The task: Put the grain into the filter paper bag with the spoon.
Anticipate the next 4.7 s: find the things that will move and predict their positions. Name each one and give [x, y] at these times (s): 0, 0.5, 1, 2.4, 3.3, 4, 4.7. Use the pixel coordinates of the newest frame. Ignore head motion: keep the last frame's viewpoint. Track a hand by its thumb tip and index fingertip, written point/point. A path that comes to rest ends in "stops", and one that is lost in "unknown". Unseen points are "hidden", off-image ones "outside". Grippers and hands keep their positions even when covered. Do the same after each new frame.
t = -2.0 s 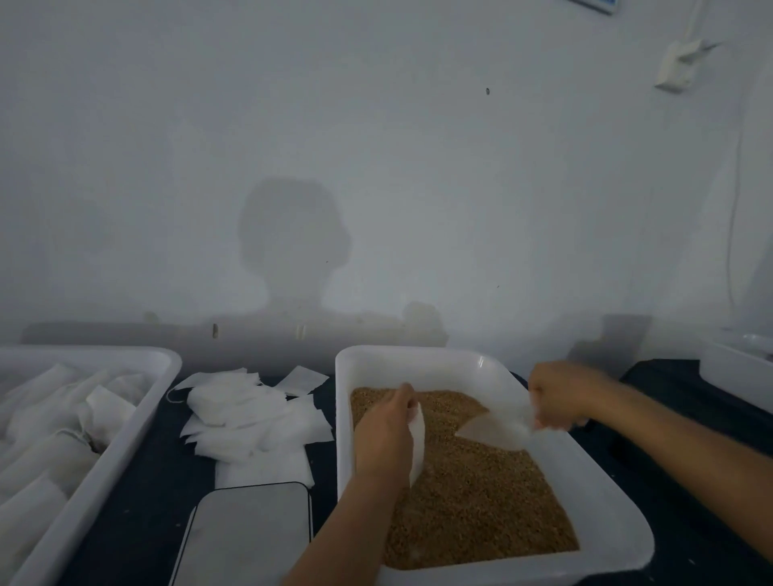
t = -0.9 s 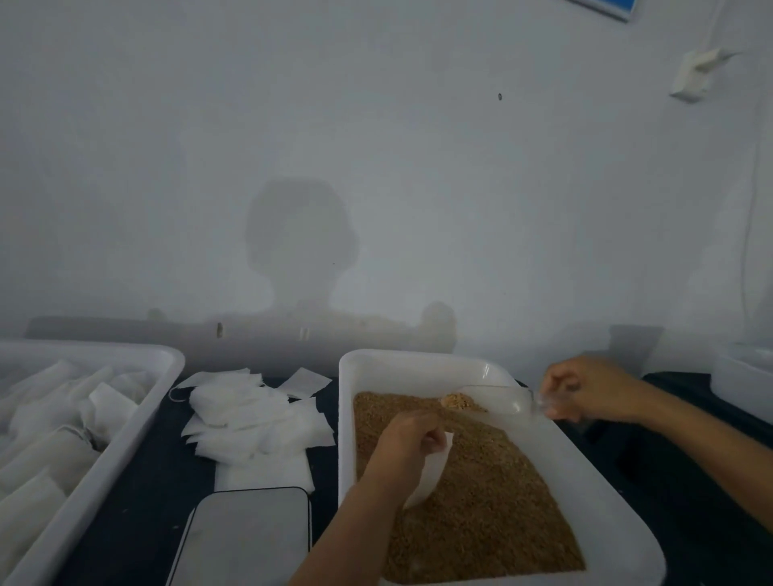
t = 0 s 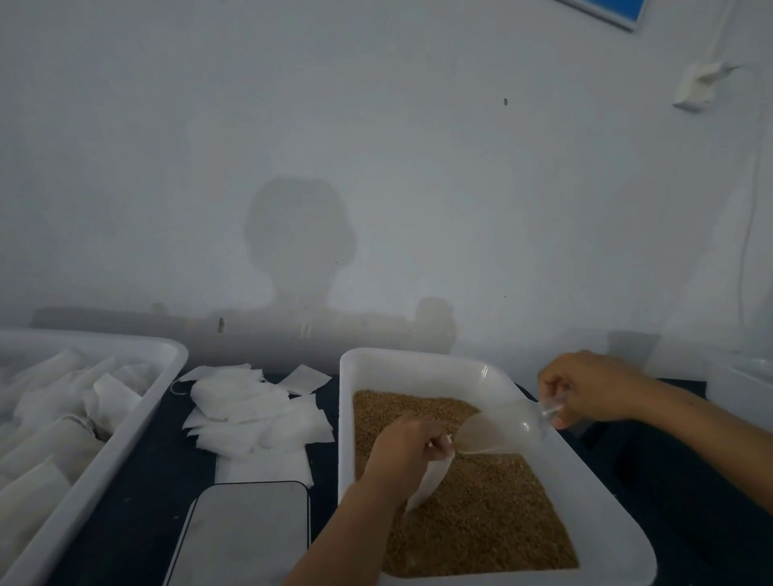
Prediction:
clear plastic scoop: [507, 429] [502, 416] [498, 453] [494, 427] [482, 408] [451, 475] [451, 475]
white filter paper bag: [431, 477] [428, 464] [410, 420] [421, 461] [428, 451] [428, 434] [454, 408]
left hand: [442, 445]/[447, 451] [420, 427]/[432, 431] [378, 390]/[389, 393] [412, 433]/[431, 436] [411, 444]/[426, 446] [407, 404]/[415, 409] [446, 402]/[440, 412]
right hand: [550, 427]/[547, 411] [545, 424]/[554, 416] [521, 460]/[539, 459] [526, 436]/[534, 432] [513, 403]/[506, 391] [437, 466]/[432, 420] [467, 389]/[470, 409]

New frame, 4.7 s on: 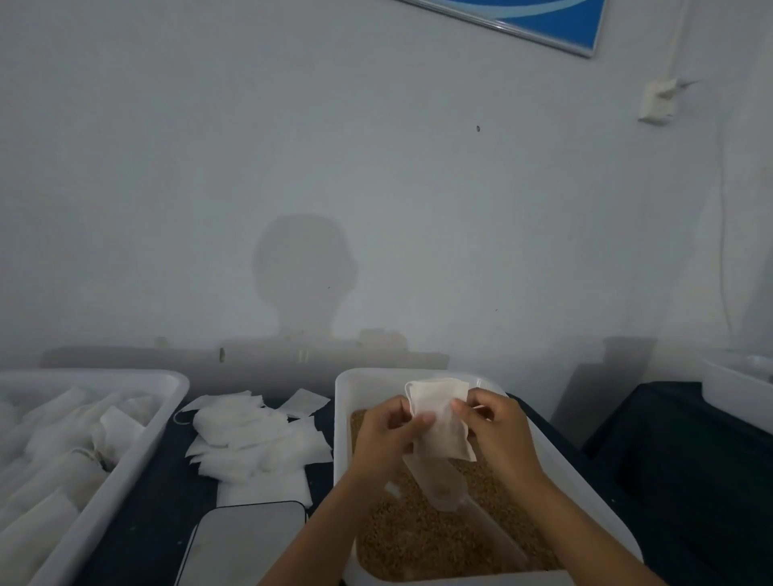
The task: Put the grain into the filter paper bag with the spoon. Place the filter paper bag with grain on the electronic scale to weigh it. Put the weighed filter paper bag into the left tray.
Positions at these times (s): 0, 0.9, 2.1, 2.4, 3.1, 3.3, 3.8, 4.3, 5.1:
white filter paper bag: [440, 419] [247, 503] [257, 528] [257, 528] [259, 524] [260, 525] [197, 449] [80, 453] [81, 471]
left hand: [430, 414]/[425, 424] [235, 497]/[200, 520] [162, 502]/[178, 510] [168, 506]/[180, 511] [256, 500]/[242, 481] [268, 509]/[244, 479] [195, 446]/[193, 425] [82, 467]/[75, 453] [74, 401]/[70, 395]
right hand: [450, 400]/[454, 419] [270, 488]/[267, 506] [309, 504]/[305, 481] [302, 504]/[295, 484] [286, 504]/[288, 479] [279, 512]/[278, 483] [201, 435]/[198, 419] [114, 445]/[87, 445] [273, 400]/[260, 393]

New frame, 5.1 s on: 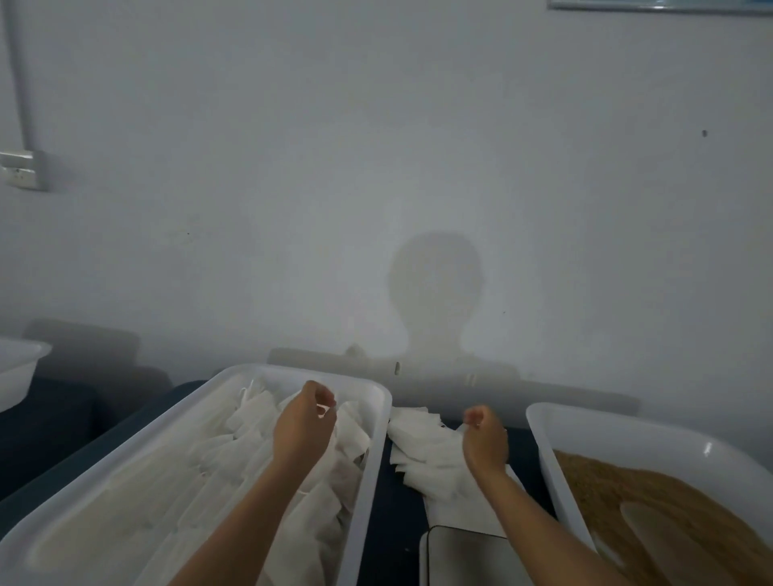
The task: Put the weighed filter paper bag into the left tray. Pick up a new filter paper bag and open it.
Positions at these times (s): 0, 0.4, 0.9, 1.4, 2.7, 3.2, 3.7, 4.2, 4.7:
clear plastic scoop: [670, 550] [670, 550] [670, 550] hidden hidden [660, 563] [710, 568] [701, 513] [749, 538]
white filter paper bag: [475, 427] [471, 425] [471, 420] [499, 399] [699, 555] [633, 508] [628, 495] [634, 496] [656, 514]
left hand: [331, 404]/[329, 398] [359, 397]/[363, 395] [375, 403]/[383, 404] [493, 382]/[496, 395] [748, 580]/[698, 540] [644, 495]/[636, 486] [627, 501]/[631, 482] [622, 493]/[625, 488] [644, 524]/[650, 513]
right hand: [476, 428]/[463, 418] [485, 429]/[480, 420] [478, 424]/[481, 430] [500, 388]/[512, 396] [697, 532]/[703, 546] outside outside outside outside

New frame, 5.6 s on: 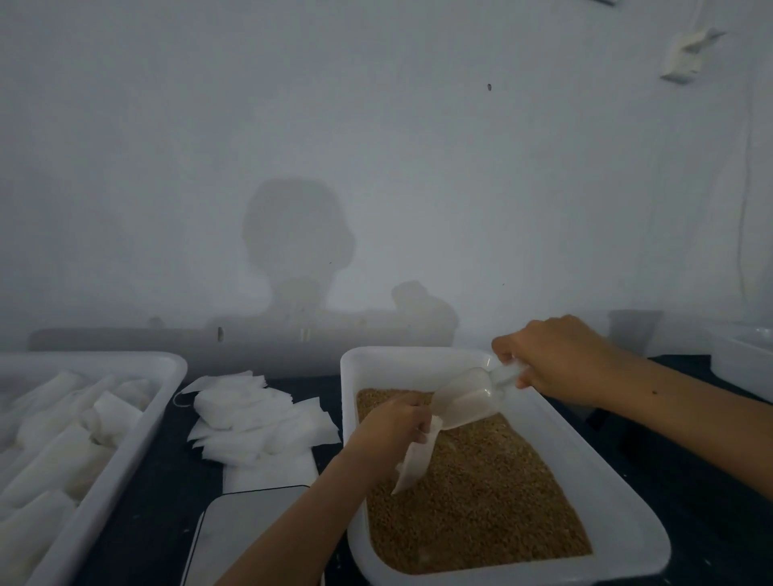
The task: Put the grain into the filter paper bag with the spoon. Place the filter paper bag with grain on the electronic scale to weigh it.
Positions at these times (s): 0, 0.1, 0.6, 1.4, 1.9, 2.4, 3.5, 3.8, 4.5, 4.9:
clear plastic scoop: [473, 396] [473, 394] [472, 444] [463, 454] stops
white filter paper bag: [417, 457] [417, 454] [404, 421] [408, 410] [308, 419] [267, 499] [266, 511] [266, 511] [271, 506] [262, 514]
left hand: [418, 429]/[422, 427] [417, 424]/[420, 424] [392, 390]/[392, 398] [393, 381]/[388, 392] [304, 416]/[306, 411] [260, 489]/[234, 511] [174, 497]/[177, 488] [174, 500]/[175, 488] [257, 472]/[263, 463] [255, 481]/[246, 486]
right hand: [507, 368]/[504, 356] [508, 366]/[505, 358] [497, 445]/[498, 439] [426, 402]/[425, 408] [331, 406]/[338, 424] [288, 484]/[288, 501] [317, 496]/[306, 480] [313, 497]/[303, 484] [295, 472]/[294, 453] [282, 474]/[269, 465]

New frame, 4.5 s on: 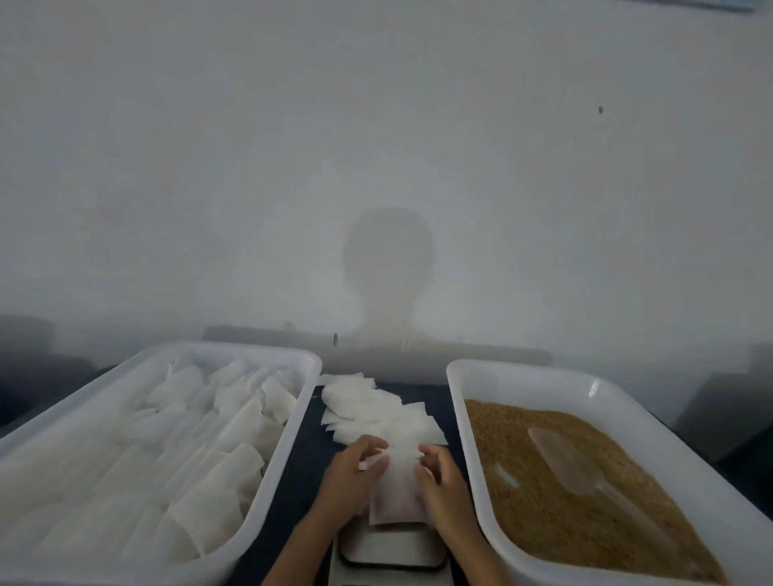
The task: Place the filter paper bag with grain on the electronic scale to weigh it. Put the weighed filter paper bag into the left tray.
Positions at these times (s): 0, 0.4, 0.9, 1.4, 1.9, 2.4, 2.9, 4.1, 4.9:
clear plastic scoop: [576, 470] [576, 470] [576, 470] [581, 471] [610, 475] [568, 484] [606, 443] [591, 420] [556, 474]
white filter paper bag: [397, 488] [393, 493] [442, 433] [538, 466] [508, 488] [515, 485] [515, 484] [514, 485] [447, 403]
left hand: [386, 458]/[391, 450] [385, 465]/[380, 466] [454, 396]/[452, 406] [544, 426]/[540, 433] [513, 447]/[518, 425] [521, 447]/[527, 449] [528, 449]/[532, 448] [519, 444]/[521, 445] [432, 361]/[432, 372]
right hand: [415, 463]/[414, 447] [405, 463]/[397, 453] [452, 410]/[450, 389] [602, 489]/[603, 482] [673, 490]/[647, 462] [589, 482]/[591, 477] [650, 460]/[668, 459] [632, 414]/[625, 403] [508, 408]/[500, 413]

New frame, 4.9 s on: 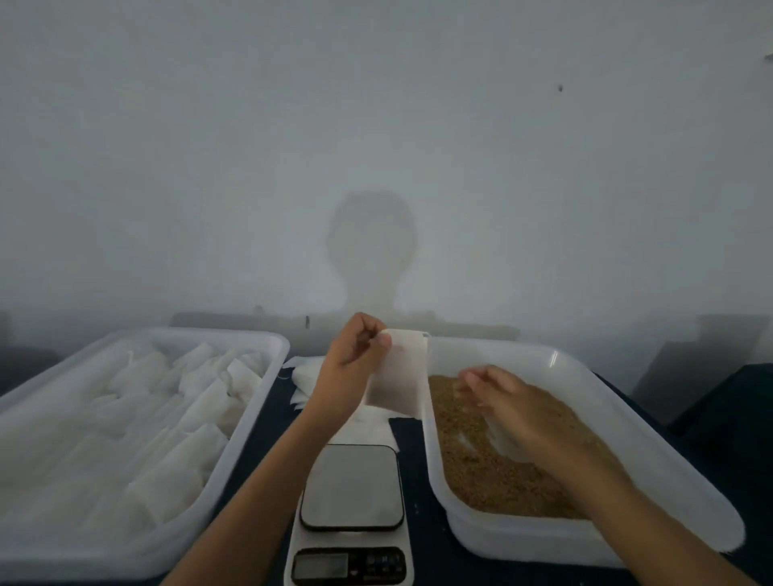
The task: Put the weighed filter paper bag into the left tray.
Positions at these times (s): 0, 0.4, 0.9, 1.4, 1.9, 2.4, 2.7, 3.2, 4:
white filter paper bag: [397, 373] [359, 434] [360, 460] [360, 460] [360, 460] [353, 451] [283, 389] [173, 470] [159, 470]
left hand: [385, 334]/[383, 344] [351, 402]/[350, 403] [324, 428]/[327, 414] [290, 445]/[296, 436] [300, 442]/[308, 437] [362, 431]/[345, 437] [282, 383]/[280, 389] [166, 467]/[162, 443] [164, 495]/[148, 452]
right hand: [460, 377]/[453, 382] [365, 422]/[372, 448] [382, 447]/[374, 455] [396, 449]/[387, 433] [391, 452]/[382, 437] [366, 432]/[365, 429] [290, 371]/[289, 377] [187, 424]/[178, 437] [162, 460]/[165, 446]

